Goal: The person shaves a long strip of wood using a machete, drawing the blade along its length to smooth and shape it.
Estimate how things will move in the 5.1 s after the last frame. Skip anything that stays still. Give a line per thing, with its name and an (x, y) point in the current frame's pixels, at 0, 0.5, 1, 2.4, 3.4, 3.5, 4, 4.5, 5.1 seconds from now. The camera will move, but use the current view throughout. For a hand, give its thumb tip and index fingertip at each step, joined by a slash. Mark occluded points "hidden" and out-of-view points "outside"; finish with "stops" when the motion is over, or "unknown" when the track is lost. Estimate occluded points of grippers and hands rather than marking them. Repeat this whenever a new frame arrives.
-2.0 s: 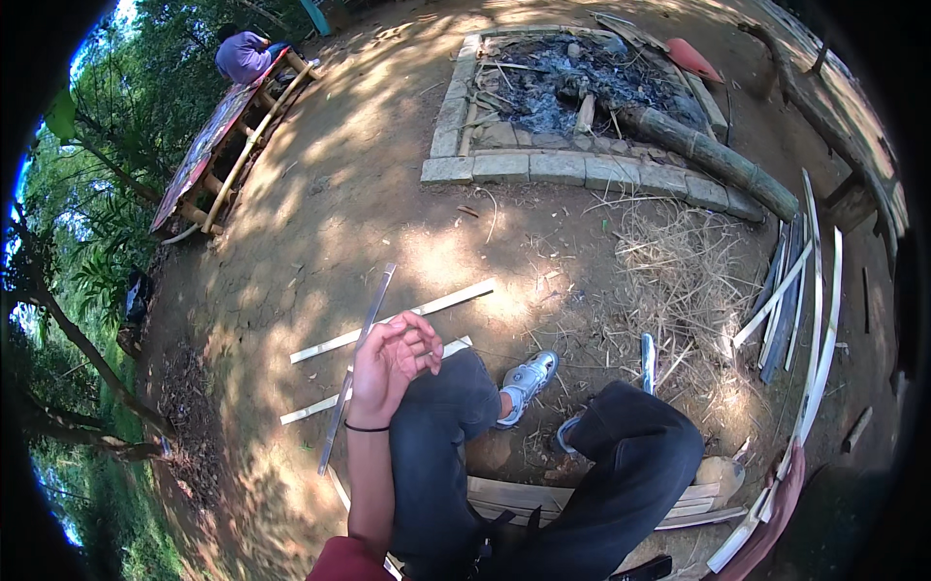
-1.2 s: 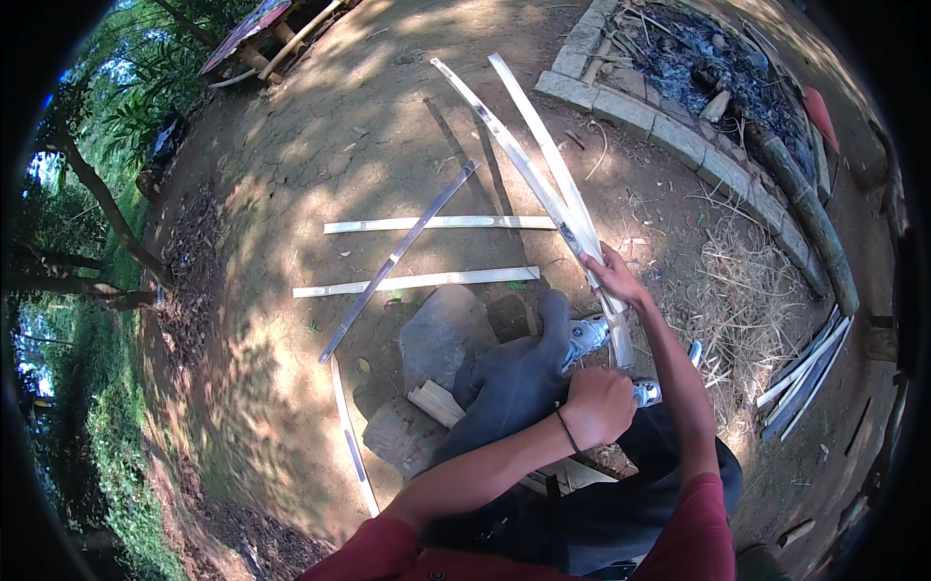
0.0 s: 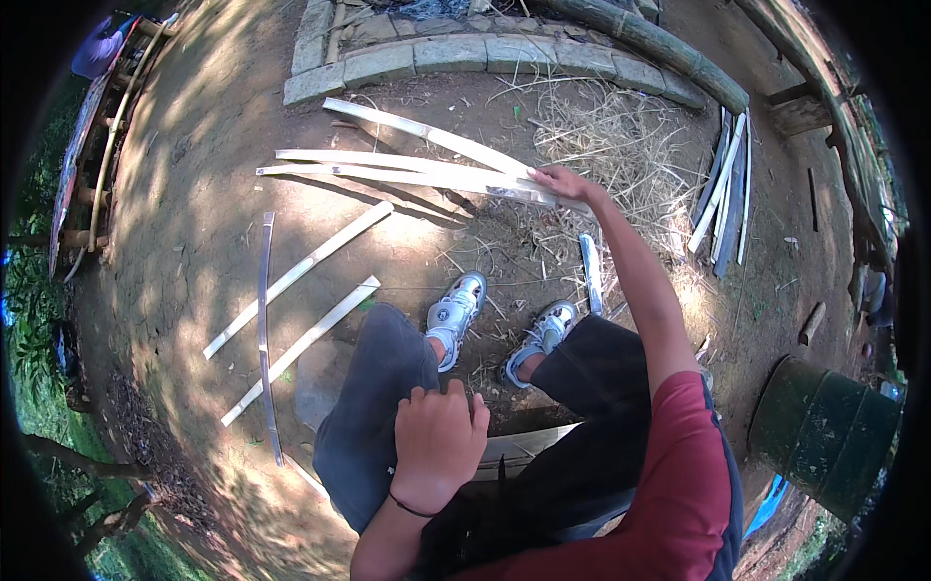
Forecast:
wide pale bamboo strip: (451, 141) (560, 87) (247, 141) (258, 257) (252, 517) (256, 534) (362, 531) (318, 460) (229, 556)
narrow pale bamboo strip: (407, 163) (428, 168) stops
dark-sided bamboo strip: (400, 177) (402, 211) stops
machete with reddish handle: (592, 276) (592, 276) (592, 276) (614, 268) (405, 358) (399, 355) (399, 363) (435, 374) (417, 311)
left hand: (475, 400)/(452, 407) (485, 400)/(481, 395) (57, 225)/(221, 39) (38, 214)/(85, 226) unknown
right hand: (523, 181)/(525, 173) (629, 129)/(631, 132) (617, 277)/(604, 292) (618, 295)/(620, 288) (442, 442)/(420, 421) (441, 438)/(421, 419) (452, 454)/(449, 435) (530, 424)/(447, 401) (447, 411)/(436, 408)

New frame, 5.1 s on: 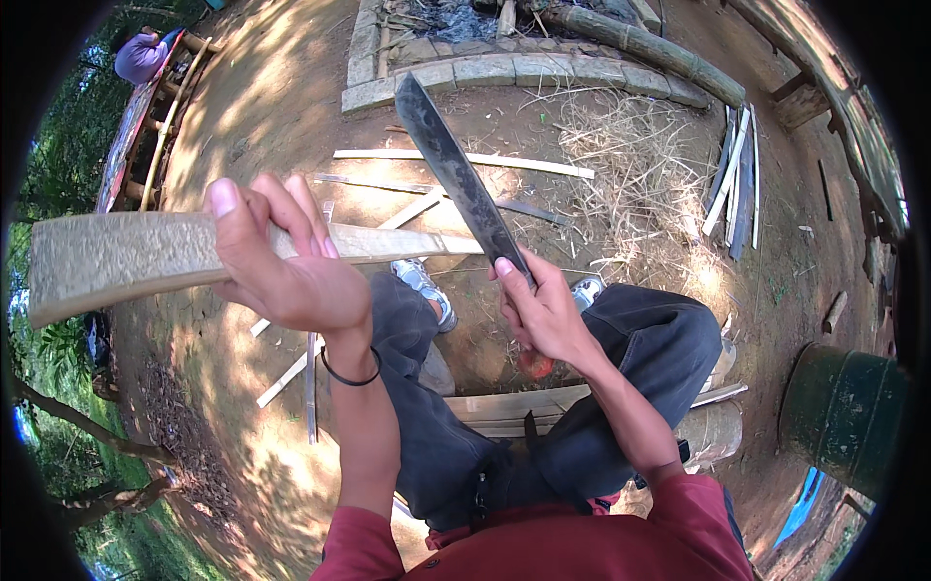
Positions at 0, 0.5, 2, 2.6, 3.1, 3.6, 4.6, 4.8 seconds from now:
wide pale bamboo strip: (342, 241) (359, 244) (448, 254) (465, 267) (459, 249) (465, 248) (448, 250) (457, 249)
machete with reddish handle: (477, 211) (398, 263) (446, 257) (473, 257) (457, 253) (470, 246) (453, 240) (473, 233)
left hand: (208, 184)/(263, 233) (199, 196)/(253, 239) (301, 164)/(339, 209) (302, 171)/(349, 235) (311, 146)/(354, 195) (314, 151)/(355, 215) (298, 177)/(345, 230) (305, 164)/(354, 207)
right hand: (500, 269)/(490, 278) (443, 344)/(452, 330) (478, 337)/(483, 319) (494, 325)/(498, 315) (484, 327)/(502, 272) (490, 328)/(502, 273) (478, 330)/(486, 273) (486, 318)/(495, 259)

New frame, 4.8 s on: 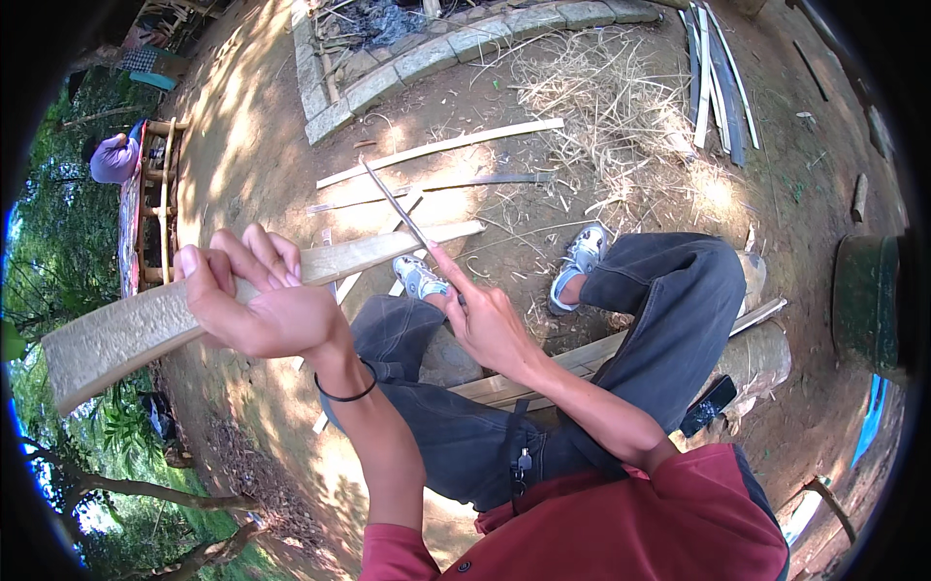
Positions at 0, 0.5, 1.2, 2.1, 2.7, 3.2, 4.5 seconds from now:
wide pale bamboo strip: (320, 263) (328, 269) (319, 275) (326, 284) (336, 275) (329, 276) (345, 248)
machete with reddish handle: (412, 227) (391, 246) (365, 241) (417, 238) (421, 236) (395, 237) (450, 231)
left hand: (183, 255)/(230, 264) (183, 267)/(231, 283) (179, 273)/(228, 297) (177, 294)/(223, 308) (175, 289)/(219, 308) (174, 292)/(213, 316) (189, 233)/(216, 251)
right hand: (451, 301)/(439, 245) (450, 320)/(436, 264) (436, 317)/(416, 260) (450, 303)/(438, 250) (449, 308)/(437, 255) (439, 306)/(428, 252) (473, 283)/(465, 241)

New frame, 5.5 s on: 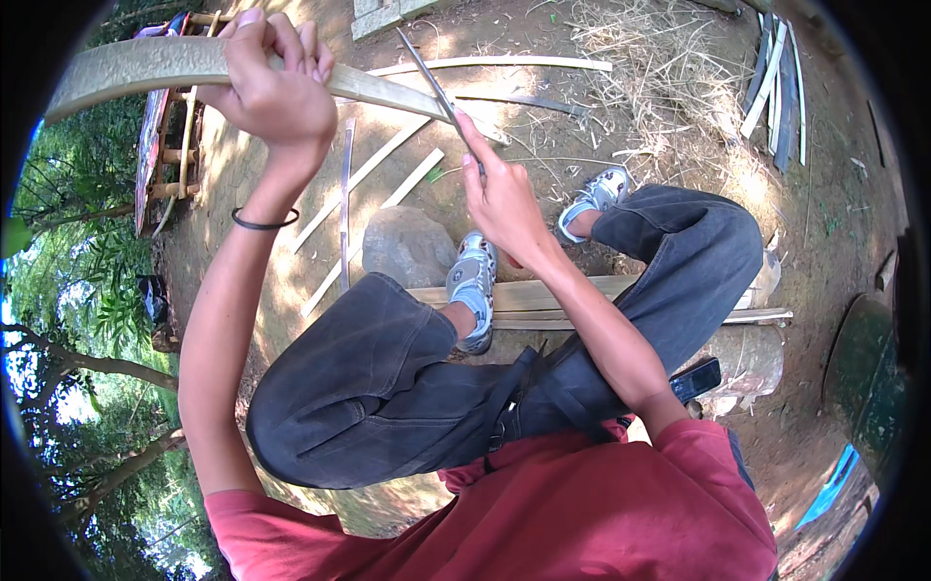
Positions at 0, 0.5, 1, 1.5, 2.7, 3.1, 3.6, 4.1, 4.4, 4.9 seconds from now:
wide pale bamboo strip: (346, 83) (368, 127) (318, 143) (298, 149) (310, 121) (326, 117) (332, 122) (333, 124) (343, 120) (347, 121)
machete with reddish handle: (445, 105) (441, 127) (423, 128) (404, 127) (407, 112) (398, 98) (434, 112) (366, 88) (394, 90) (411, 96)
left hand: (243, 17)/(260, 45) (216, 107)/(234, 134) (153, 219)/(225, 168) (146, 260)/(214, 179) (129, 197)/(210, 132) (131, 193)/(223, 130) (180, 110)/(221, 140) stops
right hand: (471, 165)/(464, 115) (465, 192)/(463, 138) (444, 202)/(447, 144) (433, 202)/(434, 150) (428, 178)/(426, 129) (421, 179)/(416, 121) (444, 183)/(451, 129) (409, 174)/(405, 108) (420, 173)/(420, 110) (436, 178)/(434, 122)

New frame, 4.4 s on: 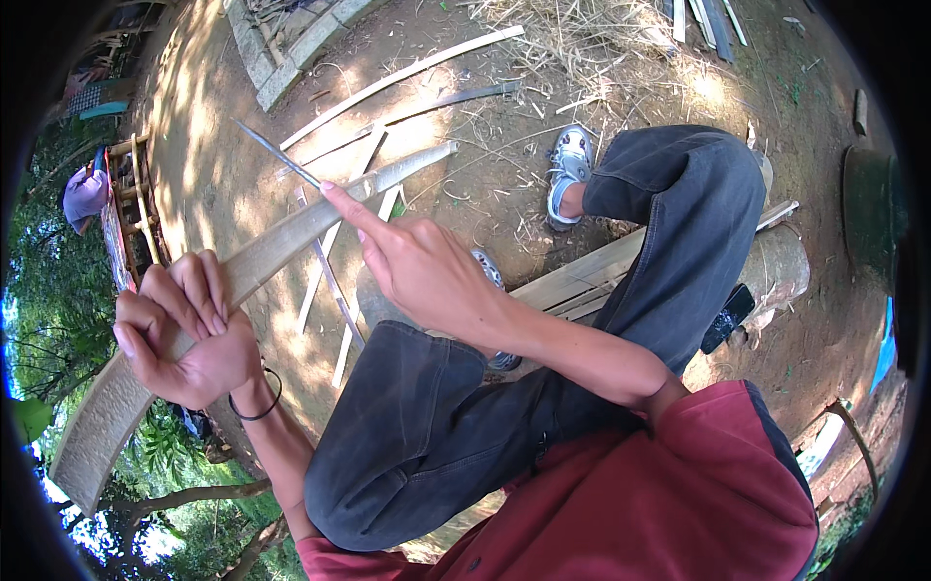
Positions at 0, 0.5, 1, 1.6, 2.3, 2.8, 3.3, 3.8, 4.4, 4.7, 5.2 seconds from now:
wide pale bamboo strip: (266, 254) (271, 253) (265, 249) (262, 247) (272, 235) (274, 234) (273, 237) (277, 243) (276, 234) (280, 230) (263, 236)
machete with reddish handle: (308, 177) (330, 172) (330, 176) (342, 164) (349, 159) (334, 162) (340, 162) (355, 156) (376, 156) (370, 151) (397, 148)
left hand: (113, 333)/(169, 340) (112, 333)/(167, 344) (112, 320)/(161, 331) (112, 316)/(163, 328) (110, 303)/(158, 323) (110, 303)/(158, 322) (115, 311)/(163, 327) (116, 313)/(166, 331) (111, 303)/(161, 324) (117, 300)/(169, 320) (140, 289)/(194, 308)
right hand: (376, 250)/(344, 187) (395, 243)/(366, 188) (384, 241)/(360, 181) (395, 242)/(366, 181) (401, 231)/(377, 173) (394, 231)/(368, 168) (399, 233)/(374, 174) (406, 224)/(382, 168) (413, 219)/(393, 167) (419, 219)/(398, 165) (433, 212)/(415, 162)

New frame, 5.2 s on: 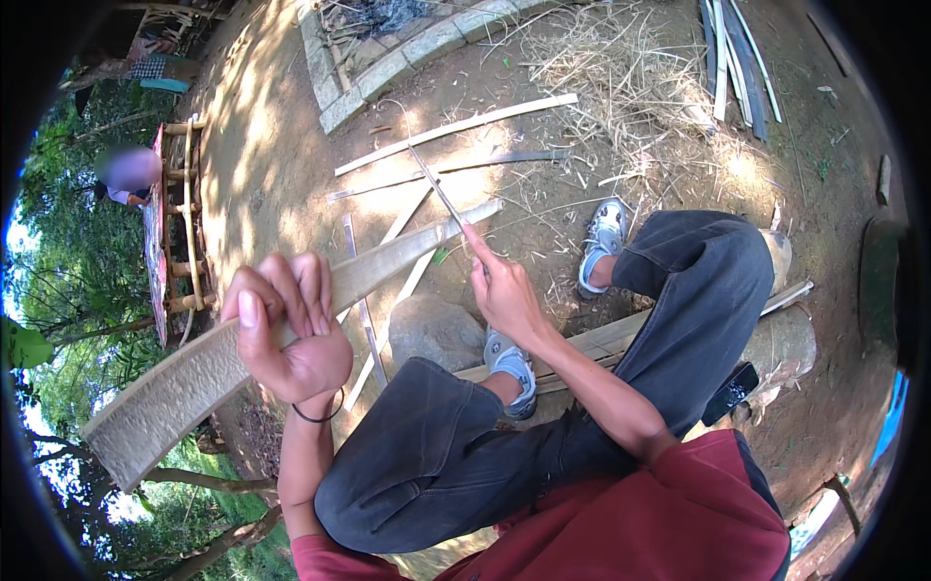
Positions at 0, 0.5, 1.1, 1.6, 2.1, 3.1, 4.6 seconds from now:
wide pale bamboo strip: (349, 279) (333, 292) stops
machete with reddish handle: (449, 208) (432, 214) (421, 219) (412, 219) (417, 222) (409, 220) (392, 234)
left hand: (237, 297)/(276, 322) (223, 308)/(262, 330) (209, 303)/(252, 326) (202, 302)/(238, 326) (202, 310)/(236, 331) (208, 322)/(235, 341) (203, 324)/(232, 344)
right hand: (474, 270)/(464, 223) (469, 278)/(458, 230) (454, 275)/(443, 227) (447, 280)/(436, 233) (453, 284)/(439, 238) (450, 284)/(437, 237) (435, 296)/(418, 245)

